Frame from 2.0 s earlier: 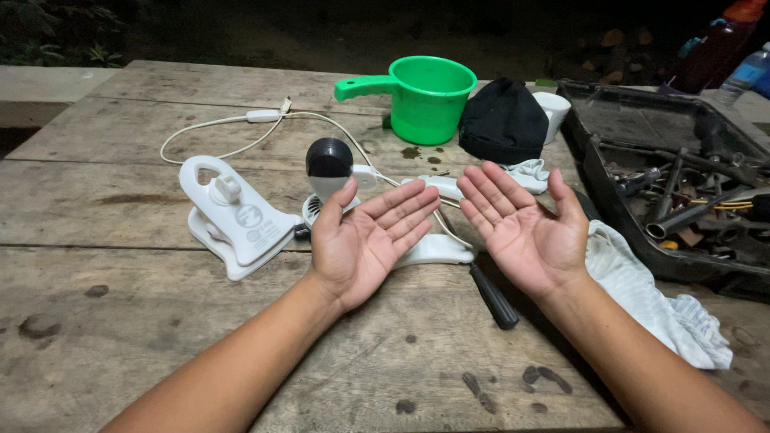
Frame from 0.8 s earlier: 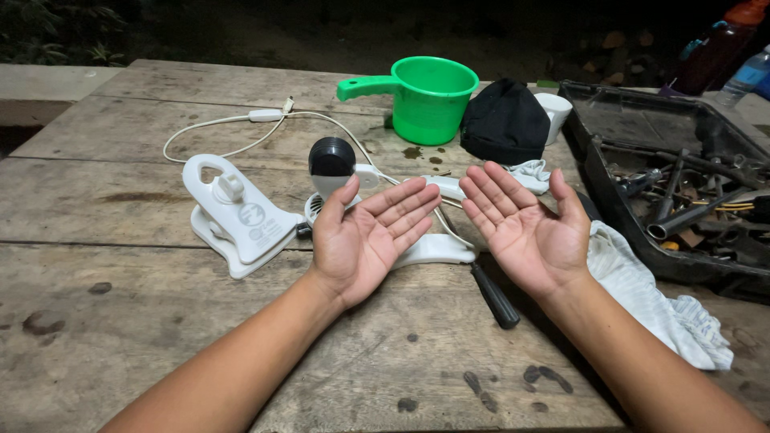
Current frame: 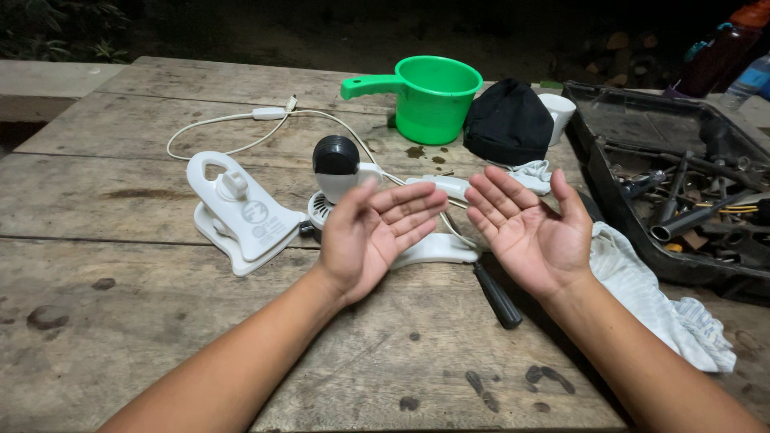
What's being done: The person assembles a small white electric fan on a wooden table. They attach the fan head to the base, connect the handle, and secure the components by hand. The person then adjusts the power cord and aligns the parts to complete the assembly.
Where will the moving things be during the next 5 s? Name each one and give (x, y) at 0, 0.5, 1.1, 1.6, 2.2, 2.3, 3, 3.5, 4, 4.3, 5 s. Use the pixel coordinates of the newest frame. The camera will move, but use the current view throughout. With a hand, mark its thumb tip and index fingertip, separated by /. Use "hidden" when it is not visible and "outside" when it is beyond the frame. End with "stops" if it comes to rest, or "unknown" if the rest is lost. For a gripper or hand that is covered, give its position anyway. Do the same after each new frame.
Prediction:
black and white fan motor head: (334, 183) (334, 183) (344, 199) (344, 198) (324, 146) (322, 130) (308, 140) (291, 149) (298, 159) (303, 162) (306, 165)
white curved plastic arm half: (448, 186) (448, 186) (448, 186) (448, 186) (448, 186) (448, 186) (448, 186) (445, 177) (476, 151) (497, 178) (490, 200)
white power cord with switch: (332, 118) (332, 118) (422, 195) (442, 180) (450, 122) (444, 104) (415, 81) (391, 184) stops
left hand: (373, 177)/(431, 188) (340, 180)/(323, 118) (344, 208)/(326, 155) (348, 207)/(326, 174) (328, 155)/(296, 114) (326, 137)/(292, 102) (294, 124)/(315, 135) (291, 135)/(278, 124) (295, 150)/(286, 128) (301, 151)/(293, 132) (293, 146)/(263, 108)
right hand: (560, 170)/(491, 171) (509, 193)/(485, 197) (449, 238)/(449, 205) (499, 197)/(500, 184) (476, 154)/(473, 156) (463, 135)/(460, 135) (402, 146)/(409, 129) (461, 180)/(461, 163) (489, 176)/(498, 153) (501, 200)/(522, 186) (492, 190)/(509, 189)

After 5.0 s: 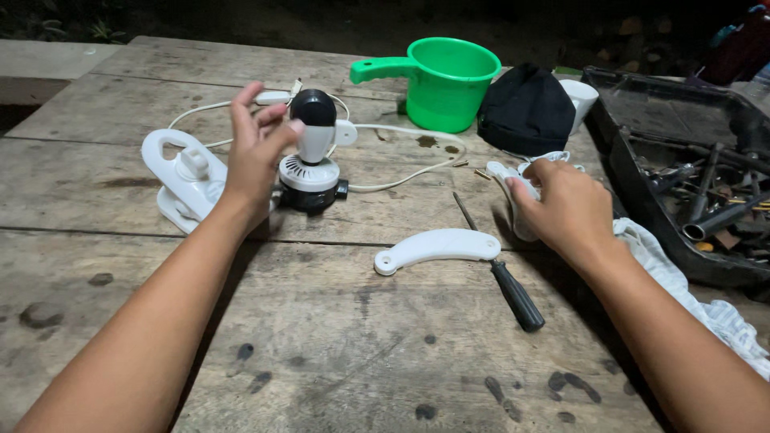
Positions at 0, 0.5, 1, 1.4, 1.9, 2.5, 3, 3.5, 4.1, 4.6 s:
black and white fan motor head: (312, 152) (314, 154) (320, 147) (317, 149) (317, 150) (310, 157) (322, 167) (333, 172) (332, 179) (336, 182)
white curved plastic arm half: (515, 192) (509, 195) (517, 189) (522, 179) (515, 164) (514, 165) (479, 174) (404, 153) (406, 164) (404, 164)
left hand: (296, 130)/(262, 88) (317, 154)/(286, 91) (326, 148)/(285, 84) (311, 139)/(275, 85) (330, 141)/(296, 89) (334, 154)/(300, 111) (346, 159)/(311, 112) (357, 169)/(334, 118) (355, 179)/(355, 142) (351, 181)/(353, 155)
right hand: (512, 181)/(530, 180) (521, 185)/(527, 180) (507, 200)/(533, 178) (519, 193)/(535, 167) (517, 184)/(529, 147) (512, 183)/(516, 152) (478, 201)/(480, 159) (423, 178)/(409, 149) (426, 191)/(406, 158) (422, 190)/(402, 156)

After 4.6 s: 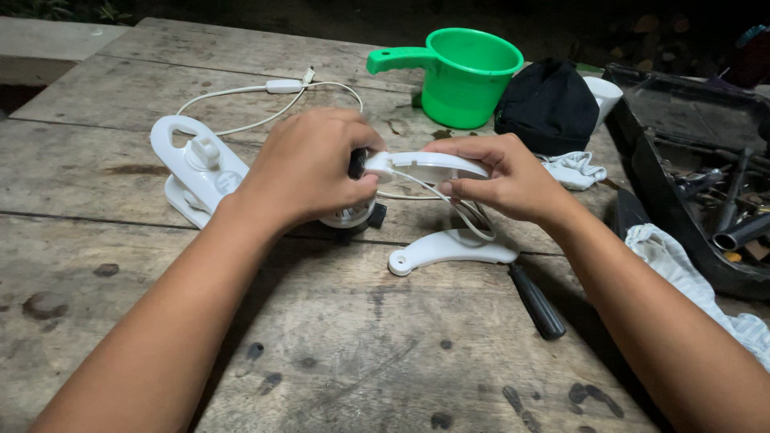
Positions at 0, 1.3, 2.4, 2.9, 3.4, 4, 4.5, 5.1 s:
black and white fan motor head: (356, 180) (333, 178) (336, 172) (337, 175) (326, 173) (328, 176) (331, 181) (333, 185)
white curved plastic arm half: (436, 165) (421, 125) (405, 121) (401, 117) (418, 105) (425, 101) (435, 108) (428, 112)
white curved plastic arm half: (450, 245) (416, 244) (399, 146) (398, 141) (420, 134) (428, 130) (434, 142) (432, 141)
white power cord with switch: (448, 200) (448, 200) (448, 200) (448, 200) (431, 178) (456, 192) (468, 191) (436, 187)
left hand: (372, 179)/(374, 153) (351, 152)/(346, 131) (358, 131)/(357, 123) (370, 160)/(357, 130) (354, 155)/(348, 128) (355, 160)/(351, 134) (359, 173)/(363, 133) (366, 176)/(366, 138)
right hand: (443, 191)/(424, 155) (436, 265)/(408, 224) (409, 167)/(401, 130) (408, 161)/(405, 124) (449, 186)/(483, 130) (503, 140)/(501, 133) (520, 123)/(522, 136) (464, 167)/(478, 106)

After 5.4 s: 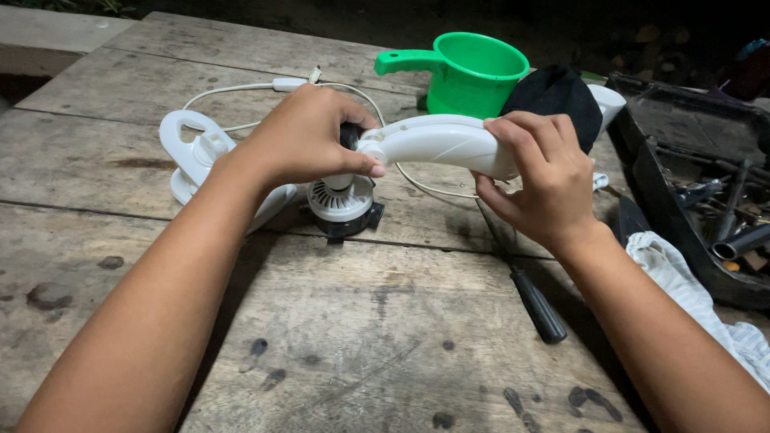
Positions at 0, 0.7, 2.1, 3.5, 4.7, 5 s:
black and white fan motor head: (340, 184) (345, 189) (346, 189) (347, 200) stops
white curved plastic arm half: (436, 120) (445, 120) (437, 127) (452, 146) (413, 138) (429, 128)
white curved plastic arm half: (440, 143) (450, 142) (440, 154) (447, 169) (430, 162) (433, 152)
white power cord with switch: (448, 194) (448, 194) (484, 189) (477, 109) (450, 209) (477, 114)
right hand: (481, 167)/(490, 122) (472, 180)/(503, 108) (499, 131)/(498, 134) (513, 84)/(520, 82) (434, 135)/(442, 135) (460, 142)/(469, 135)

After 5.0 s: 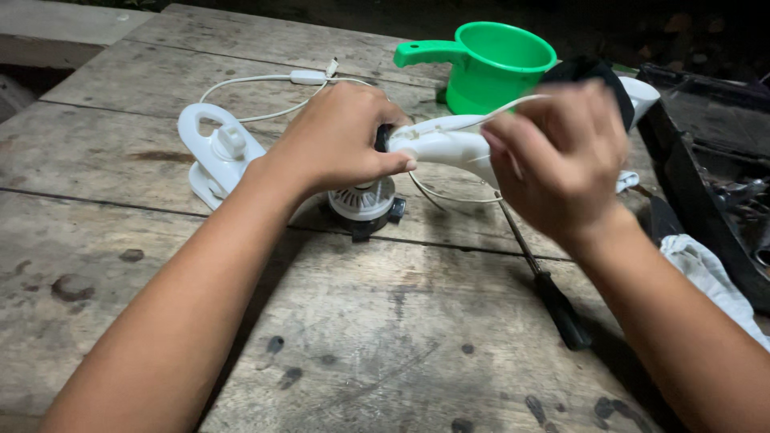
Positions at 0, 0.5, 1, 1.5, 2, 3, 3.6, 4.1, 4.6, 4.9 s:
black and white fan motor head: (362, 192) (360, 189) (360, 190) (357, 180) (357, 177) (359, 184) stops
white curved plastic arm half: (448, 123) (447, 123) (446, 126) (442, 127) (442, 123) (439, 123) (445, 129) (444, 128) (441, 132) (442, 137)
white curved plastic arm half: (451, 148) (454, 151) (454, 152) (464, 155) (459, 153) (449, 146) (450, 154) (449, 152) (451, 162) (455, 164)
white power cord with switch: (505, 108) (540, 103) (536, 118) (528, 143) (525, 145) (532, 119) (518, 163) (522, 160) (524, 167) (526, 170)
left hand: (406, 171)/(398, 131) (404, 169)/(397, 130) (408, 175)/(400, 131) (401, 153)/(393, 126) (401, 139)/(389, 121) (403, 168)/(393, 123) (404, 167)/(394, 123) (405, 164)/(398, 122) (390, 163)/(399, 124) (391, 155)/(394, 127)
right hand: (480, 138)/(491, 130) (475, 183)/(498, 113) (489, 176)/(494, 118) (495, 179)/(504, 124) (483, 181)/(492, 131) (470, 178)/(484, 124) (454, 194)/(472, 123) (467, 187)/(476, 124) (479, 190)/(476, 126) (485, 187)/(480, 128)

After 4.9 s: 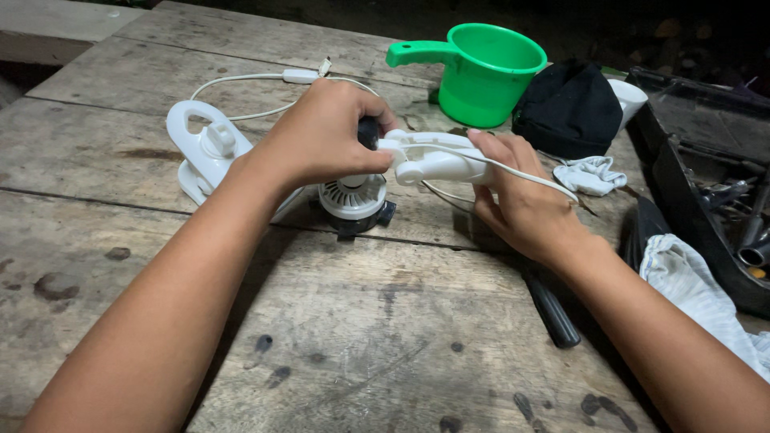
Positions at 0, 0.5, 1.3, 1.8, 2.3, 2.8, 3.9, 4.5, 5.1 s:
white curved plastic arm half: (438, 140) (434, 128) (435, 121) (433, 125) (431, 125) (431, 130) (431, 128) (434, 133) (430, 135)
white curved plastic arm half: (450, 166) (446, 164) (445, 159) (441, 153) (441, 150) (438, 156) (436, 153) (441, 156) (435, 157)
white power cord with switch: (520, 173) (514, 166) (511, 162) (513, 144) (515, 141) (515, 151) (514, 160) (517, 160) (511, 166)
left hand: (387, 156)/(390, 128) (378, 142)/(369, 120) (379, 143)/(375, 121) (384, 149)/(382, 124) (387, 146)/(382, 124) (388, 150)/(387, 126) (390, 137)/(386, 124) (382, 174)/(386, 125) (387, 172)/(387, 130)
right hand: (480, 189)/(475, 131) (481, 183)/(476, 154) (454, 188)/(481, 124) (453, 180)/(483, 112) (450, 180)/(475, 118) (448, 180)/(464, 119) (447, 180)/(461, 116) (453, 176)/(467, 113) (449, 185)/(459, 123)

